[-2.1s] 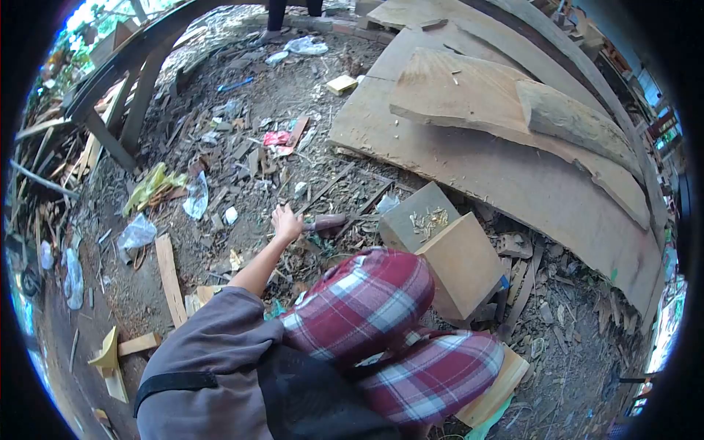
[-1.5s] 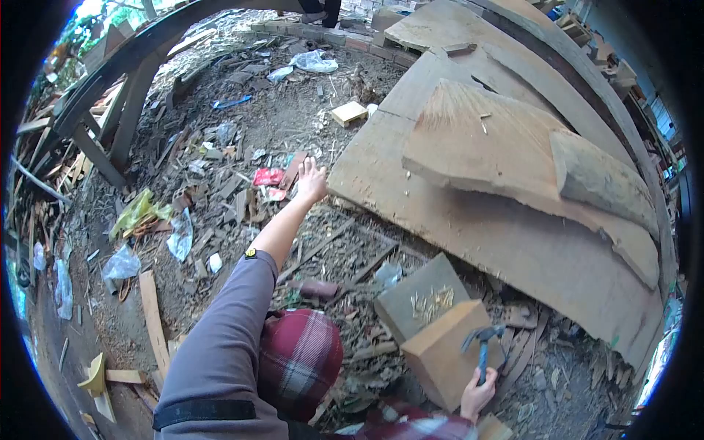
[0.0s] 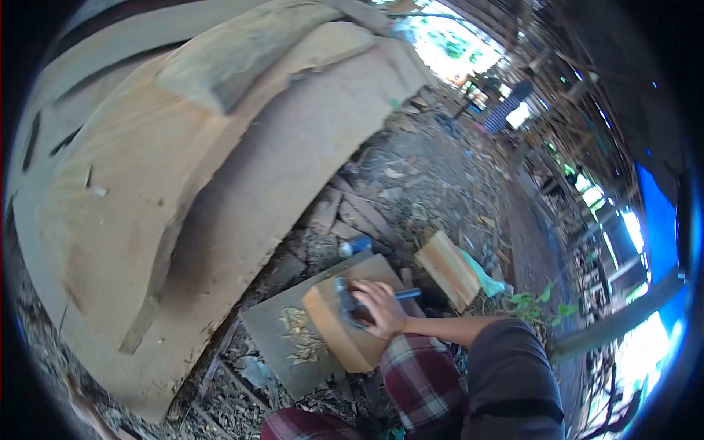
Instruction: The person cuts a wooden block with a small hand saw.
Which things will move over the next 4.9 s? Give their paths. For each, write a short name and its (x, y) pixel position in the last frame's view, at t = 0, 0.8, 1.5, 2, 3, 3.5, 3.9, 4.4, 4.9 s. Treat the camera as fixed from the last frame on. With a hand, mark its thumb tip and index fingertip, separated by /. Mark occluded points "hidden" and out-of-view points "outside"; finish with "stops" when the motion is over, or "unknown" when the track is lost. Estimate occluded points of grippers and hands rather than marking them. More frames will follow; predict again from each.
claw hammer with blue handle: (372, 298) (423, 304) stops
small wooden stand with two feet: hidden (535, 257) (549, 242) (569, 205) (568, 207) (566, 205) (565, 216) (537, 233) (549, 264)
left hand: (75, 388)/(64, 373) (485, 319)/(508, 272) (556, 300)/(569, 275) (551, 335)/(562, 307) (536, 320)/(538, 293) (536, 323)/(538, 297) (519, 342)/(508, 324) (510, 352)/(496, 333) (560, 241)/(549, 245)
right hand: (360, 321)/(356, 293) (477, 250)/(442, 266) (556, 249)/(546, 235) (584, 227)/(569, 202) (582, 229)/(568, 203) (580, 229)/(566, 203) (582, 238)/(572, 209) (563, 250)/(546, 228) (559, 291)/(578, 242)

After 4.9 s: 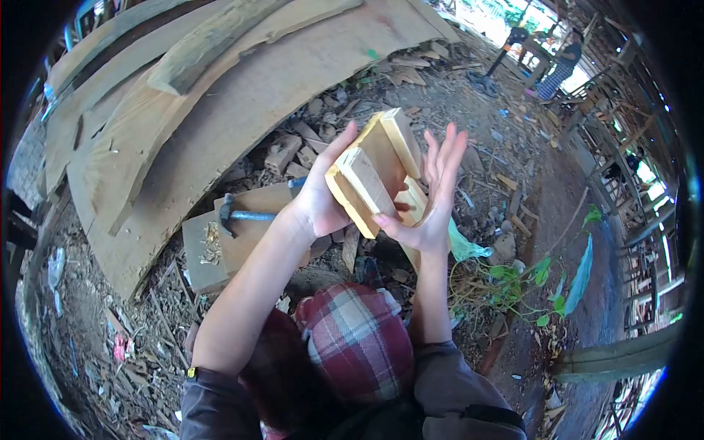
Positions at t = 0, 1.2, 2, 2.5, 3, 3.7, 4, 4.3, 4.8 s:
small wooden stand with two feet: (376, 170) (367, 168) (445, 151) (443, 153) (469, 178) (422, 207) (422, 207) (423, 216) (424, 215)
left hand: (344, 118)/(397, 144) (367, 208)/(347, 110) (348, 243)/(326, 211) (345, 235)/(320, 210) (342, 240)/(322, 209) (330, 234)/(311, 208) (326, 235)/(310, 209) (331, 242)/(314, 211) (333, 238)/(315, 206)
right hand: (378, 217)/(465, 134) (419, 164)/(407, 159) (472, 180)/(466, 168) (463, 184)/(462, 175) (465, 205)/(467, 196) (420, 219)/(443, 213) (415, 226)/(430, 211) (422, 239)/(433, 223) (418, 236)/(434, 224)

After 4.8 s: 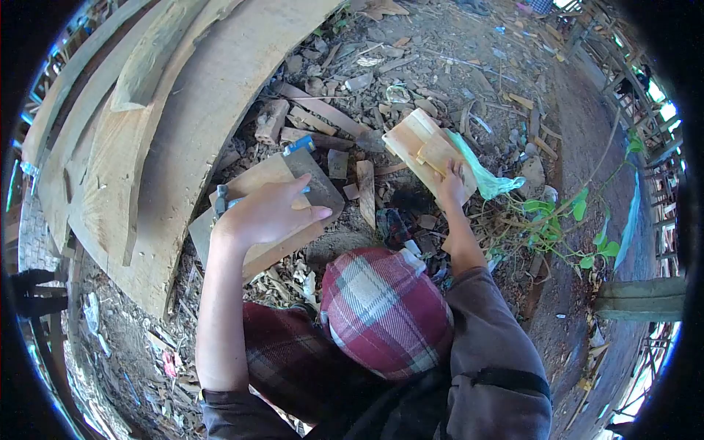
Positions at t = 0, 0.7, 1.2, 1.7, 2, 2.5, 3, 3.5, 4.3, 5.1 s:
claw hammer with blue handle: (230, 202) (230, 202) (230, 202) (230, 202) (230, 202) (230, 202) (230, 202) (230, 202) (302, 168) (404, 200)
small wooden stand with two feet: (440, 153) (436, 135) (467, 168) (427, 312) (432, 296) (439, 269) (454, 158) stops
left hand: (328, 215)/(303, 178) (321, 213)/(296, 179) (322, 225)/(295, 199) (267, 272)/(271, 240) (279, 283)/(272, 246) (247, 290)/(220, 256) (258, 370)/(221, 328) (225, 260)/(211, 226) (210, 269)/(187, 263) (215, 232)/(210, 231)
right hand: (438, 175)/(453, 160) (434, 155)/(459, 123) (468, 188)/(460, 177) (433, 333)/(437, 313) (431, 330)/(431, 319) (446, 282)/(447, 270) (460, 166)/(474, 165) (360, 124)/(364, 120) (339, 179)/(346, 177) (412, 213)/(420, 219)

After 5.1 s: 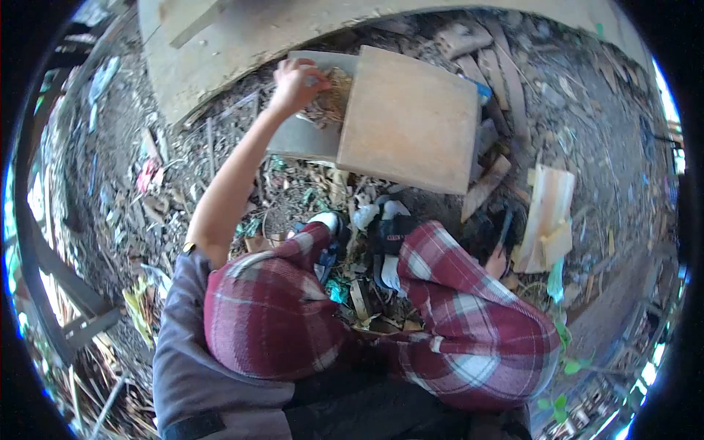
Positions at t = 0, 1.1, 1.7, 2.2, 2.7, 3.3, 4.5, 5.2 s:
claw hammer with blue handle: (506, 229) (508, 248) stops
small hand saw with black and red handle: (484, 236) (484, 236) (484, 236) (484, 236) (492, 231) (525, 287) (545, 292) hidden
rough flat strip of scrap wood: (485, 187) (506, 193) (524, 306) (480, 311) (472, 319) stops
left hand: (325, 85)/(320, 79) (243, 341)/(225, 271) (228, 312)/(216, 278) (246, 295)/(244, 251) (249, 293)/(243, 250) (258, 301)/(258, 255) (185, 284)/(183, 261) (226, 274)/(219, 270)
right hand: (498, 242)/(494, 248) (509, 196)/(507, 203) (518, 307)/(517, 301) (471, 316)/(483, 320) (487, 241)/(493, 241) (511, 283)/(517, 291) (529, 283)/(548, 289) (454, 261)/(476, 247)

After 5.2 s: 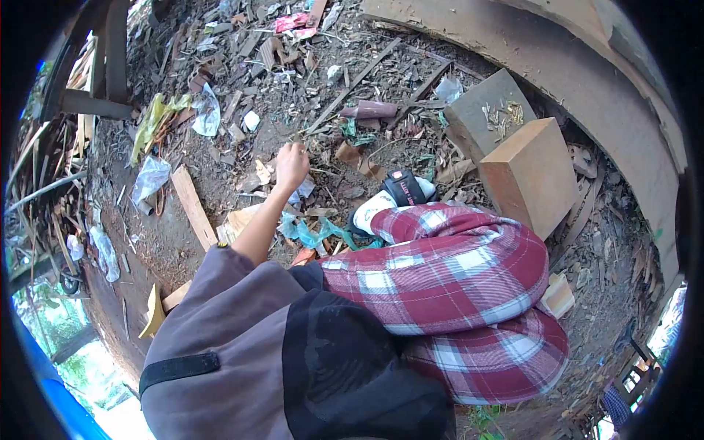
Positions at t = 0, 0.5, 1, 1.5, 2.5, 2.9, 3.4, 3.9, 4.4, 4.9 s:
small hand saw with black and red handle: hidden hidden hidden (469, 389) (440, 372) (432, 353) (380, 398) (329, 412) outside (548, 419)
left hand: (305, 154)/(301, 146) (362, 122)/(359, 100) (330, 127)/(324, 121) (348, 94)/(341, 88) (580, 315)/(586, 310) (570, 256)/(574, 247) (584, 265)/(585, 257) (585, 275)/(585, 267) (547, 292)/(551, 281) (570, 267)/(575, 268)
right hand: (493, 288)/(509, 290) (486, 296)/(500, 297) (484, 300)/(496, 303) (465, 382)/(462, 388) (436, 370)/(432, 374) (422, 356)/(424, 364) (373, 398)/(377, 402) (335, 412)/(331, 402) outside (559, 420)/(550, 416)

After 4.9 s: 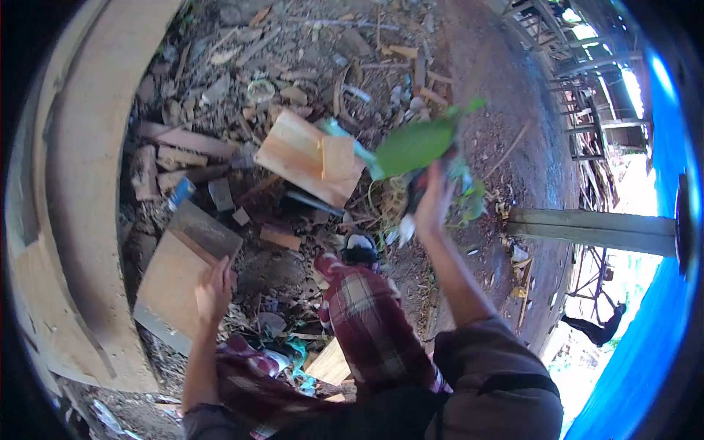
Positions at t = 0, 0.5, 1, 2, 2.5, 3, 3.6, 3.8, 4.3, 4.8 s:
small hand saw with black and red handle: (424, 181) (440, 319) outside (562, 392) (586, 334) (611, 327) (612, 311) (608, 319) (594, 348) (588, 359)
left hand: (227, 274)/(226, 260) (263, 395)/(263, 391) outside (568, 401)/(550, 404) (596, 322)/(584, 322) (621, 341)/(626, 323) (622, 316)/(612, 314) (612, 314)/(606, 327) (606, 347)/(601, 339) (603, 328)/(598, 326)
right hand: (428, 164)/(421, 172) (438, 324)/(427, 328) outside (566, 379)/(560, 386) (586, 329)/(580, 334) (602, 322)/(597, 329) (608, 321)/(603, 317) (618, 323)/(612, 320) (595, 346)/(592, 342) (592, 354)/(590, 352)

